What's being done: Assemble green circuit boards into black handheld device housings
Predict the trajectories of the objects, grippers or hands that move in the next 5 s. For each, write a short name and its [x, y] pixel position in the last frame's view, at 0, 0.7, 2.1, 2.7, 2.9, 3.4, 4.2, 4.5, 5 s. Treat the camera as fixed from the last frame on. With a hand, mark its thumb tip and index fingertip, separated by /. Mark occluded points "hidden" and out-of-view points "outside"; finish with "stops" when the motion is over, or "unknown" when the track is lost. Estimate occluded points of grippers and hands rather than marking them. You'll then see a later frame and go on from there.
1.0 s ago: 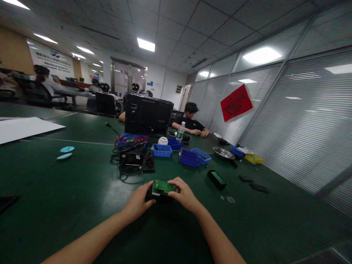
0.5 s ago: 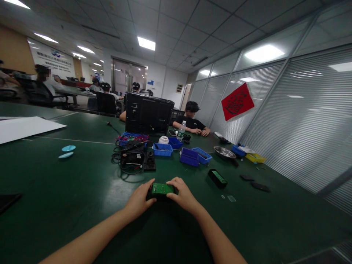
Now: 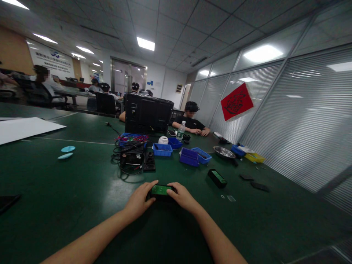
black handheld device housing: [162, 193] [163, 193] [165, 183] [149, 186] [149, 185] [148, 182] [148, 180] [147, 180] [111, 180]
left hand: [152, 199]/[158, 182] [149, 200]/[159, 182] [151, 195]/[154, 182] [152, 193]/[149, 176] [149, 193]/[149, 176] [155, 203]/[164, 192] [152, 199]/[158, 193] [144, 197]/[152, 191] [111, 193]/[118, 184]
right hand: [168, 191]/[166, 187] [168, 197]/[165, 185] [165, 190]/[166, 180] [155, 202]/[153, 186] [161, 191]/[157, 186] [162, 194]/[156, 186] [168, 186]/[170, 192] [172, 184]/[174, 191] [171, 186]/[173, 191]

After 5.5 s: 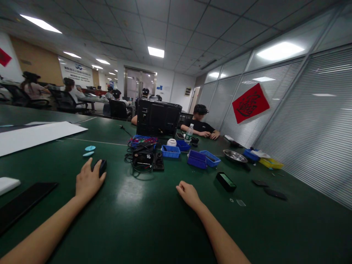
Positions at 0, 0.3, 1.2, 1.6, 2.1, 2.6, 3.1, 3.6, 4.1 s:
black handheld device housing: [102, 168] [100, 168] [148, 182] [170, 184] [176, 183] [186, 179] [196, 177] [195, 170] [174, 186]
left hand: [105, 172]/[100, 161] [103, 170]/[92, 164] [148, 188]/[145, 175] [171, 193]/[167, 176] [170, 201]/[176, 191] [171, 202]/[176, 197] unknown
right hand: [178, 187]/[180, 191] [177, 188]/[180, 192] [177, 189]/[179, 192] [177, 189]/[179, 191] [178, 183]/[180, 177] [185, 184]/[192, 174] [195, 181]/[203, 175] [195, 176]/[201, 167] [182, 179]/[177, 185]

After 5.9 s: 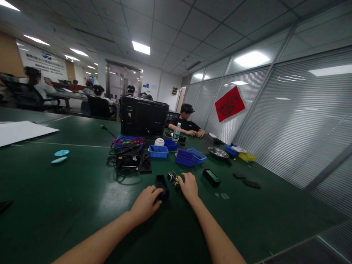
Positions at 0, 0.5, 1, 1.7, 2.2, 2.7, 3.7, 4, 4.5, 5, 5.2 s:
black handheld device housing: [162, 187] [162, 187] [162, 186] [163, 193] [163, 191] [163, 193] [164, 191] [164, 190] [176, 179] [175, 179] [171, 181]
green circuit board with display: [174, 180] [173, 180] [170, 181] [169, 184] [169, 175] [163, 185] [163, 188] [163, 188] [176, 175] [175, 177] [172, 179]
left hand: [159, 203]/[163, 192] [159, 202]/[164, 192] [160, 206]/[169, 192] [157, 200]/[157, 179] [155, 197]/[153, 174] [155, 197]/[154, 175] [155, 197]/[154, 176] [154, 195]/[155, 176] stops
right hand: [179, 177]/[181, 174] [174, 183]/[176, 180] [171, 186]/[173, 180] [174, 190]/[173, 182] [175, 181]/[173, 175] [170, 190]/[168, 182] [169, 194]/[167, 183] [169, 196]/[167, 185] [179, 179]/[182, 177] [176, 182]/[180, 178] [173, 186]/[177, 179]

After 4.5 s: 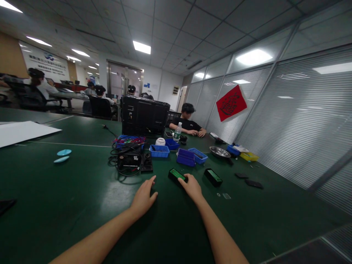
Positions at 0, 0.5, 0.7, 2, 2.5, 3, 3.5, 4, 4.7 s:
black handheld device housing: [178, 178] [176, 179] [172, 180] [175, 179] [172, 178] [171, 182] [167, 184] [159, 184] [153, 184]
left hand: [155, 193]/[155, 177] [155, 193]/[156, 177] [155, 193]/[155, 177] [155, 194]/[156, 177] [156, 194]/[157, 177] [155, 194]/[156, 177] [157, 193]/[156, 177] [157, 197]/[165, 185] [156, 199]/[158, 195]
right hand: [180, 178]/[184, 176] [177, 182]/[181, 178] [175, 186]/[178, 179] [177, 182]/[177, 174] [173, 184]/[170, 180] [177, 178]/[177, 173] [171, 182]/[168, 179] [165, 186]/[163, 184] [168, 185]/[166, 186]

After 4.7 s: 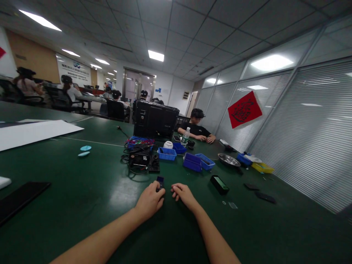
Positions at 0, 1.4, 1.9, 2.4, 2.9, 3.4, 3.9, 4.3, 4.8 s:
black handheld device housing: [159, 184] [97, 174] [96, 175] [106, 177] [127, 183] [149, 187] [170, 190] [173, 186] [185, 182]
left hand: [161, 199]/[164, 195] [101, 178]/[93, 166] [97, 175]/[91, 171] [107, 179]/[102, 174] [126, 187]/[124, 180] [150, 191]/[147, 182] [170, 204]/[166, 186] [169, 209]/[172, 191] [166, 201]/[167, 187]
right hand: [173, 187]/[171, 188] [174, 188]/[172, 188] [174, 188]/[172, 188] [173, 189]/[171, 188] [173, 189]/[171, 188] [173, 189]/[171, 188] [175, 183]/[172, 184] [172, 188]/[177, 177] [185, 185]/[189, 175]

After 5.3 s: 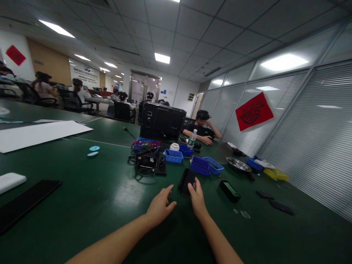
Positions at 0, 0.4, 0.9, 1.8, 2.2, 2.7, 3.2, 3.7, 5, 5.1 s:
black handheld device housing: [188, 182] [172, 189] [173, 191] [173, 190] [173, 190] [173, 191] [173, 191] [173, 190] [175, 191] [176, 190]
green circuit board with display: hidden [194, 187] [192, 185] [189, 186] [190, 185] [189, 186] [191, 185] [185, 189] [193, 187] [192, 187]
left hand: [174, 204]/[173, 186] [172, 203]/[174, 199] [170, 205]/[174, 194] [171, 206]/[174, 192] [171, 205]/[174, 192] [171, 205]/[174, 192] [171, 205]/[173, 192] [171, 206]/[174, 195] [173, 211]/[179, 194] [175, 216]/[183, 198]
right hand: [190, 183]/[193, 175] [181, 189]/[178, 186] [190, 189]/[193, 182] [191, 190]/[191, 183] [191, 188]/[192, 187] [190, 190]/[191, 184] [192, 189]/[194, 181] [190, 187]/[190, 188] [192, 190]/[197, 185] [193, 191]/[197, 187]

